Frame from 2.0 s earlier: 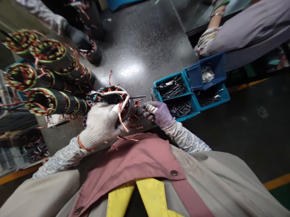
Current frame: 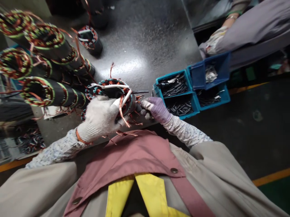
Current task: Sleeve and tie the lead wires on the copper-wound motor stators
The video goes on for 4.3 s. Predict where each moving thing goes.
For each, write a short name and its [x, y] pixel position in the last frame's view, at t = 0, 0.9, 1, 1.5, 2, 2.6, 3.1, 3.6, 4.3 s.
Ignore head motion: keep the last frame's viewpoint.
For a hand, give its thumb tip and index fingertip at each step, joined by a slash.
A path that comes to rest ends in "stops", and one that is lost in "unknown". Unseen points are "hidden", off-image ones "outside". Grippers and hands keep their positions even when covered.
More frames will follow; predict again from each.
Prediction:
copper-wound stator with white sleeves: [114, 96] [114, 96] [115, 97] [116, 96] [115, 97] [116, 97] [117, 97] [123, 91] [112, 97]
left hand: [126, 116]/[126, 101] [126, 115]/[127, 102] [126, 116]/[127, 104] [127, 115]/[126, 103] [127, 115]/[128, 100] [128, 114]/[129, 99] [126, 115]/[127, 103] [121, 113]/[134, 87] [122, 114]/[122, 103]
right hand: [138, 100]/[140, 107] [142, 103]/[143, 103] [140, 106]/[144, 107] [148, 105]/[147, 105] [146, 105]/[144, 103] [143, 106]/[141, 102] [138, 106]/[134, 102] [168, 93]/[165, 93] [158, 94]/[159, 95]

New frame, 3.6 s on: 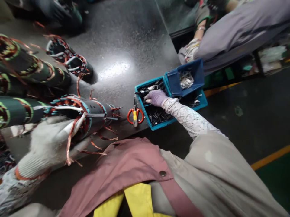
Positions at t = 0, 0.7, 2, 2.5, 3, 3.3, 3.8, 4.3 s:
copper-wound stator with white sleeves: [76, 115] [72, 117] [72, 117] [72, 119] [77, 117] [78, 115] [79, 115] [69, 122]
left hand: [83, 135]/[87, 110] [86, 135]/[90, 120] [81, 136]/[86, 113] [81, 137]/[89, 120] [78, 139]/[90, 120] [79, 141]/[89, 121] [79, 141]/[85, 130] [31, 131]/[28, 112]
right hand: [147, 101]/[146, 100] [135, 104]/[137, 105] [151, 100]/[150, 98] [135, 105]/[136, 108] [121, 112]/[123, 113] [120, 114]/[118, 112] unknown

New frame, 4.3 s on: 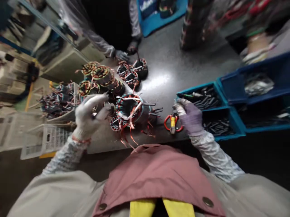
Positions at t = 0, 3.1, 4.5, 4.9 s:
copper-wound stator with white sleeves: hidden hidden [134, 113] [101, 130]
right hand: [173, 106]/[171, 99] [143, 121]/[142, 108] [122, 94]/[126, 97] [147, 108]/[147, 106]

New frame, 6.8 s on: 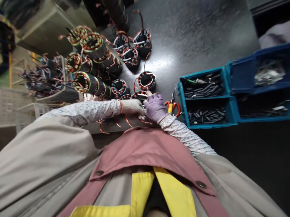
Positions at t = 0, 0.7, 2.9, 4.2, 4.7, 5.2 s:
copper-wound stator with white sleeves: [142, 101] hidden [130, 78] stops
right hand: [143, 106]/[144, 102] [136, 85]/[135, 84] [151, 105]/[150, 103] [152, 117]/[152, 110] [148, 114]/[147, 110] [148, 95]/[150, 92]

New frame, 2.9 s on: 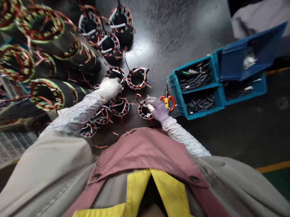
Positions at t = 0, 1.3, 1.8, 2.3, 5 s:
green and white marker pen: [188, 72] [188, 72] [188, 72] [188, 72] [200, 71]
left hand: [122, 91]/[121, 90] [144, 116]/[143, 116] [150, 114]/[149, 117] [143, 107]/[145, 103] [144, 58]/[146, 49]
right hand: [148, 105]/[146, 103] [150, 117]/[149, 110] [147, 116]/[144, 110] [142, 95]/[141, 90] [195, 71]/[199, 68]

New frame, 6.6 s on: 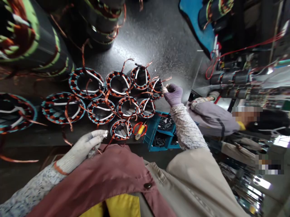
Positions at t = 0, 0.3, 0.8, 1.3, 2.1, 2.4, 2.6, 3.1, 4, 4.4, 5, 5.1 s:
green and white marker pen: [167, 89] [164, 89] [161, 73] [141, 77] [131, 107] [122, 83] [119, 83] [125, 133] [107, 111] [95, 78] [95, 82] [97, 81]
left hand: [105, 136]/[106, 132] [104, 136]/[106, 132] [100, 139]/[103, 134] unknown
right hand: [163, 88]/[165, 91] [160, 88]/[162, 91] [157, 71]/[160, 75] [140, 76]/[142, 75] [127, 108]/[131, 108] [117, 84]/[122, 85] [116, 87]/[120, 85] [119, 132]/[126, 133] [101, 113]/[106, 113] [84, 84]/[95, 90] [91, 86]/[97, 86] [90, 85]/[96, 85]

